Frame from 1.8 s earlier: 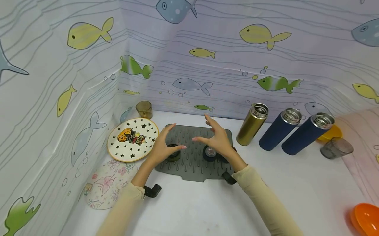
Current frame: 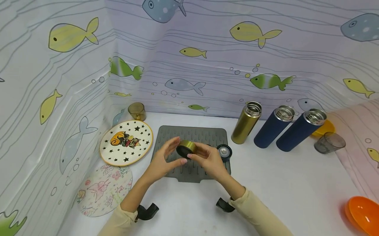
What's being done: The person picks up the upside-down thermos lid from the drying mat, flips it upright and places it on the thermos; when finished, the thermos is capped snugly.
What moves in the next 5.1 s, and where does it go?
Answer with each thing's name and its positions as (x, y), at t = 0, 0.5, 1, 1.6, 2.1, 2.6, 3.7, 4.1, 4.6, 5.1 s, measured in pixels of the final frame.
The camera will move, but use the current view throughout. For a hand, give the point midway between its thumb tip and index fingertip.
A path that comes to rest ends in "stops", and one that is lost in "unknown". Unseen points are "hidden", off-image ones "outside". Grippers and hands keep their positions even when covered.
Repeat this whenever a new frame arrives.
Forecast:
gold thermos lid: (186, 149) (189, 149) (190, 146) (214, 113) (228, 111) (249, 119) (262, 130) stops
gold thermos: (246, 123) (246, 123) (246, 123) (249, 121) (250, 128) (254, 143) (252, 148) stops
left hand: (179, 150) (186, 150) (193, 147) (215, 114) (229, 111) (250, 119) (263, 128) (262, 129) (264, 130) (265, 131)
right hand: (185, 152) (191, 153) (194, 149) (245, 117) (247, 121) (249, 137) (250, 140) (251, 139) (251, 139) (254, 141)

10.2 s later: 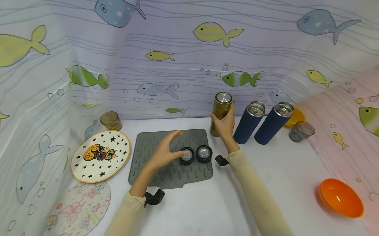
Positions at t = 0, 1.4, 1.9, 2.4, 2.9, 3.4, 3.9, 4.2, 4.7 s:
blue lid with dark top: (187, 155) (191, 158) (197, 155) (194, 162) (197, 155) (217, 116) (225, 112) (230, 118) (240, 129)
navy blue thermos: (249, 123) (249, 123) (249, 123) (249, 123) (249, 123) (250, 122) (244, 130) (236, 145) (234, 149)
left hand: (181, 141) (192, 158) (185, 152) (191, 162) (201, 156) (220, 117) (229, 112) (234, 118) (243, 130)
right hand: (216, 107) (193, 157) (195, 159) (196, 167) (204, 157) (249, 116) (241, 123) (232, 137) (230, 140)

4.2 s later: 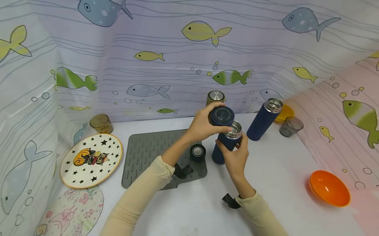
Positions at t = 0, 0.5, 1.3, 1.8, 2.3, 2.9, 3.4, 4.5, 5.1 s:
blue lid with dark top: (221, 117) (231, 127) (231, 130) (231, 130) (231, 129) (230, 130) (230, 129) (227, 130) (243, 104)
navy blue thermos: (227, 143) (224, 148) (224, 149) (224, 150) (224, 147) (223, 149) (224, 149) (222, 148) (236, 119)
left hand: (225, 117) (234, 127) (232, 128) (231, 128) (229, 128) (230, 130) (231, 129) (231, 131) (208, 127)
right hand: (224, 135) (222, 138) (223, 139) (222, 139) (222, 139) (222, 139) (222, 138) (220, 139) (233, 113)

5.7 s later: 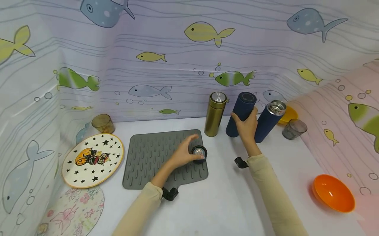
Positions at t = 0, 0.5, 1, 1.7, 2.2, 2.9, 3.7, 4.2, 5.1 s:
blue lid with silver top: (199, 153) (197, 151) (196, 158) (196, 162) (197, 161) (204, 135) (218, 126) (225, 128) (226, 132)
navy blue thermos: (269, 121) (269, 121) (269, 121) (269, 121) (269, 121) (267, 121) (236, 139) (221, 151) (220, 155)
left hand: (197, 146) (195, 153) (195, 159) (190, 160) (197, 162) (203, 136) (218, 127) (225, 128) (225, 135)
right hand: (239, 108) (226, 133) (200, 154) (197, 167) (203, 165) (273, 117) (235, 134) (219, 144) (218, 145)

